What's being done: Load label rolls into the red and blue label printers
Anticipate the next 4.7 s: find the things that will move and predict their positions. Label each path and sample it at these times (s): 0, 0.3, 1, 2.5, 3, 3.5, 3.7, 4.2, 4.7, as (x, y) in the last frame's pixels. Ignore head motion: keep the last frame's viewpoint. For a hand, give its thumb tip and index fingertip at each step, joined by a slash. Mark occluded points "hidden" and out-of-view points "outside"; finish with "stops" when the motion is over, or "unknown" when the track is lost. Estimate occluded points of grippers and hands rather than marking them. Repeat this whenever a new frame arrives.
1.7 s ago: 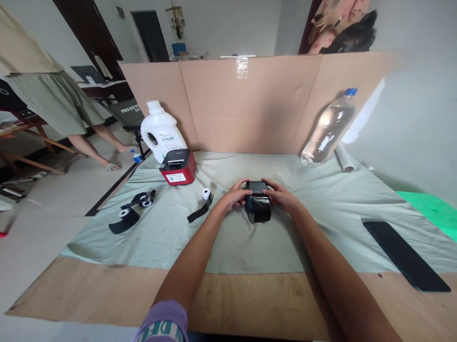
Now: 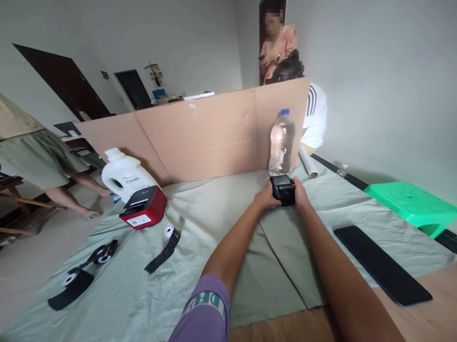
red label printer with black lid: (145, 207) (145, 207) (146, 207) (214, 222) stops
left hand: (285, 205)/(271, 181) (283, 203)/(273, 186) (123, 210)/(122, 207) (195, 245)/(191, 226) (188, 244)/(192, 231) (186, 240)/(192, 228) (186, 238)/(192, 228) (188, 227)/(188, 239) (180, 237)/(191, 228)

